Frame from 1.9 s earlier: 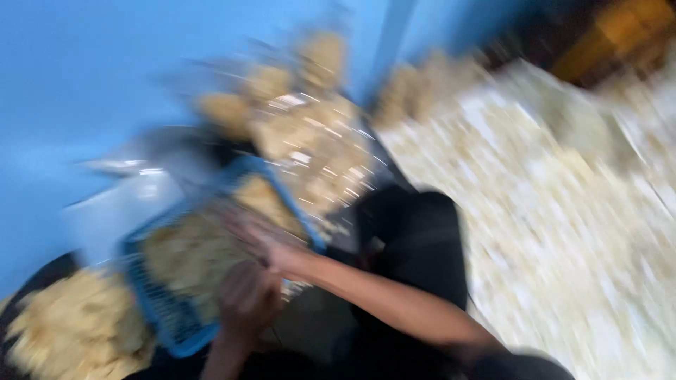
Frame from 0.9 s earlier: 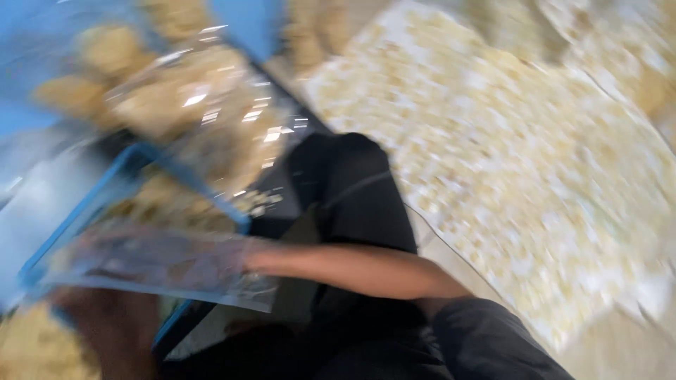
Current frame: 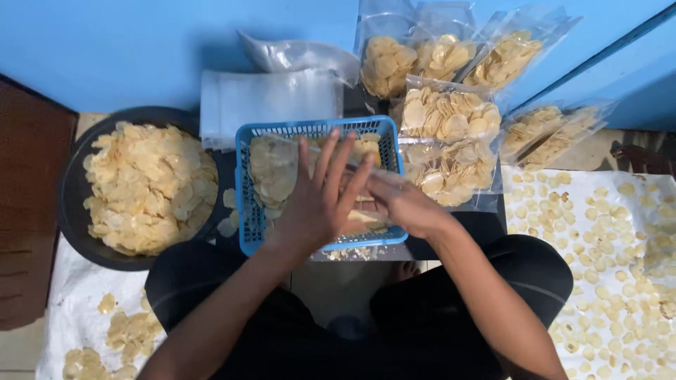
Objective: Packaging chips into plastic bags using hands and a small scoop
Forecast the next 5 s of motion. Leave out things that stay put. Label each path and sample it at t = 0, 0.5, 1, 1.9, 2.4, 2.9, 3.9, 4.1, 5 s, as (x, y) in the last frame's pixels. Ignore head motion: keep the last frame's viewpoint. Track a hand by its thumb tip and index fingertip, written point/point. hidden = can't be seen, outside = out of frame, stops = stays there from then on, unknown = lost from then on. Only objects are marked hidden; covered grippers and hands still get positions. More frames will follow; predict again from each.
clear plastic bag: (338, 174) (333, 147) (288, 132) (327, 150) (337, 156) (318, 137) (317, 142) (321, 143) (339, 157)
left hand: (365, 232)/(374, 158) (327, 168)/(297, 106) (307, 163)/(241, 108) (328, 180)/(294, 114) (337, 188)/(315, 122) (335, 170)/(283, 110) (328, 173)/(280, 111) (327, 176)/(282, 116) (334, 188)/(307, 121)
right hand: (363, 172)/(347, 163) (413, 131)/(397, 128) (358, 181)/(356, 178) (370, 193)/(371, 177) (384, 142)/(390, 111) (382, 154)/(379, 146) (366, 175)/(361, 170) (367, 172)/(366, 169) (407, 141)/(393, 127)

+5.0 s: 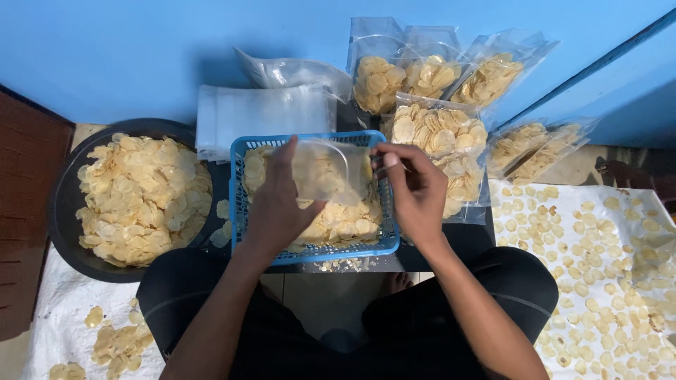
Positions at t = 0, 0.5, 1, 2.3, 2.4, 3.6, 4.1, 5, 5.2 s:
clear plastic bag: (326, 172) (313, 164) (313, 164) (314, 163) (311, 161) (327, 150) (348, 149) (310, 138) (315, 147)
round yellow chip: hidden hidden hidden hidden hidden hidden hidden (358, 163) (365, 114)
left hand: (321, 202)/(294, 138) (314, 190)/(271, 130) (315, 193)/(276, 134) (317, 192)/(278, 134) (315, 190)/(274, 133) (326, 188)/(307, 110) (344, 183)/(334, 118) (305, 176)/(286, 110) (311, 182)/(294, 115)
right hand: (390, 158)/(377, 144) (337, 211)/(347, 198) (335, 192)/(338, 181) (354, 189)/(351, 183) (359, 185)/(350, 178) (349, 180)/(353, 179) (359, 187)/(364, 188) (367, 158)/(367, 152) (381, 114)/(376, 114)

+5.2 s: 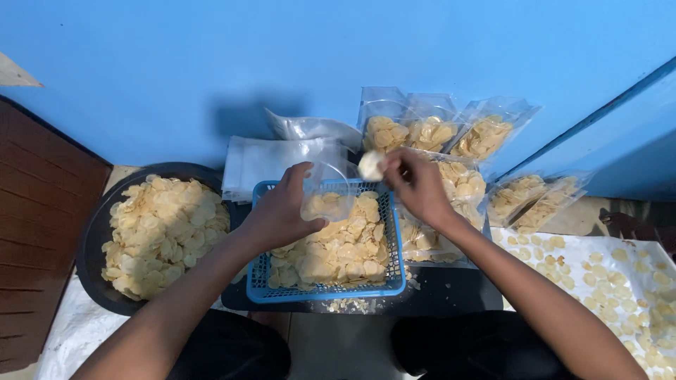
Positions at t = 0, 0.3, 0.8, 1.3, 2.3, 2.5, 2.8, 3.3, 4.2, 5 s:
clear plastic bag: (327, 192) (341, 196) (331, 197) (332, 193) (330, 196) (324, 187) (321, 180) (324, 183) (327, 194) (327, 185)
left hand: (322, 223)/(311, 165) (331, 227)/(325, 169) (324, 224)/(316, 169) (327, 219)/(315, 165) (324, 222)/(315, 167) (320, 213)/(306, 158) (318, 208)/(301, 154) (322, 209)/(305, 155) (331, 221)/(315, 164) (331, 218)/(302, 160)
right hand: (385, 166)/(381, 166) (381, 160)/(378, 158) (377, 153)/(362, 158) (371, 213)/(372, 208) (383, 156)/(373, 151) (381, 159)/(375, 159) unknown

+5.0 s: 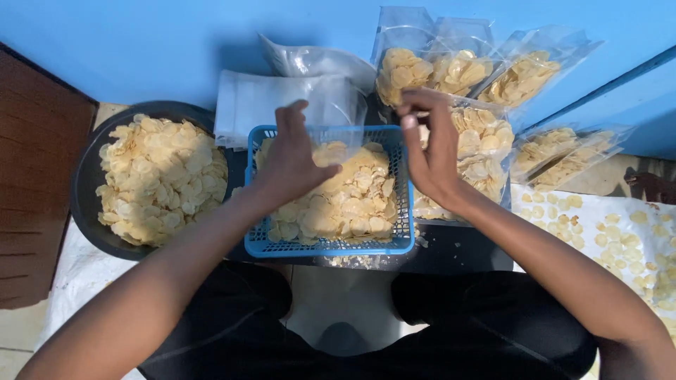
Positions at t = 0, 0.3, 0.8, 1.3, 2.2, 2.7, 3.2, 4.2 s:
clear plastic bag: (335, 132) (326, 121) (326, 128) (331, 135) (344, 152) stops
round yellow chip: hidden hidden (368, 153) (382, 152) hidden hidden hidden hidden
left hand: (338, 171)/(306, 100) (337, 153)/(298, 89) (334, 172)/(299, 100) (333, 180)/(311, 112) (335, 191)/(327, 121) stops
right hand: (413, 113)/(403, 95) (365, 229)/(330, 188) (370, 169)/(365, 153) (385, 150)/(382, 144) (408, 105)/(396, 110) (386, 179)/(384, 184) (378, 175)/(372, 171) (412, 109)/(406, 103)

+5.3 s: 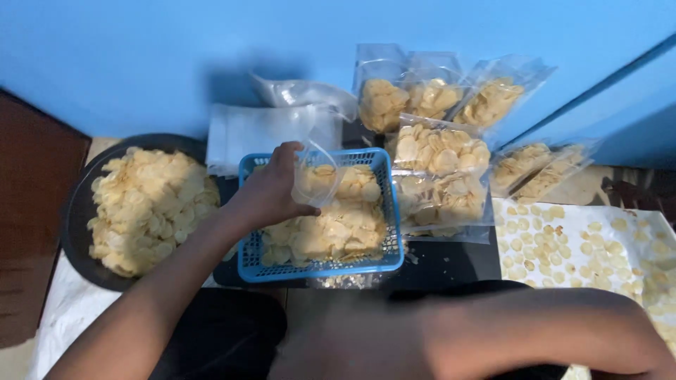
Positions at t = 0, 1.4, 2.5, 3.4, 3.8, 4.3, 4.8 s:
clear plastic bag: (318, 175) (316, 159) (321, 174) (321, 177) (323, 177) (315, 163) (313, 164)
round yellow chip: hidden hidden hidden (373, 140) (342, 160) hidden hidden
left hand: (319, 215)/(303, 149) (321, 191)/(288, 136) (314, 205)/(294, 147) (315, 210)/(292, 160) (316, 210)/(293, 161) (317, 200)/(285, 156) (316, 199)/(283, 155)
right hand: outside (369, 192)/(375, 182) (376, 182)/(376, 183) (378, 151)/(376, 134) (362, 156)/(352, 148) (361, 174)/(354, 171) (363, 192)/(360, 184)

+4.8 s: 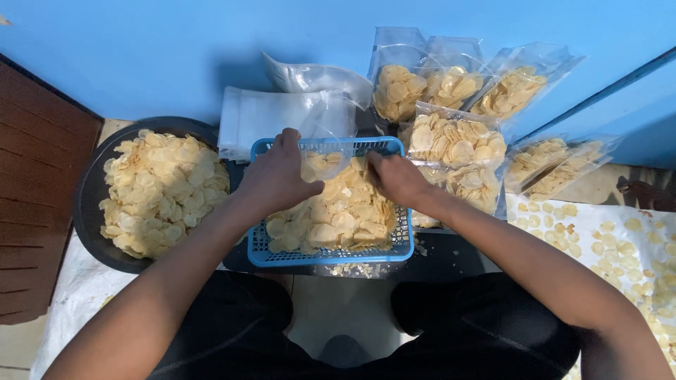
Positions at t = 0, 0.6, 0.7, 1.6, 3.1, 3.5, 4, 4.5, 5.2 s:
clear plastic bag: (325, 150) (328, 149) (328, 149) (327, 148) (332, 130) (331, 134) (345, 165) (347, 172) (315, 110)
round yellow chip: hidden hidden hidden hidden hidden (371, 170) (368, 143) hidden hidden
left hand: (328, 186)/(296, 140) (326, 185)/(297, 140) (328, 187)/(298, 141) (326, 189)/(298, 143) (337, 167)/(305, 111) (334, 172)/(304, 115) (334, 200)/(323, 141) (332, 207)/(327, 148) (342, 147)/(305, 102)
right hand: (374, 181)/(371, 173) (369, 180)/(363, 177) (372, 180)/(363, 172) (373, 182)/(368, 172) (373, 192)/(380, 197) (377, 173)/(376, 169) (380, 143)/(379, 141) (374, 145)/(361, 143) (370, 157)/(367, 160)

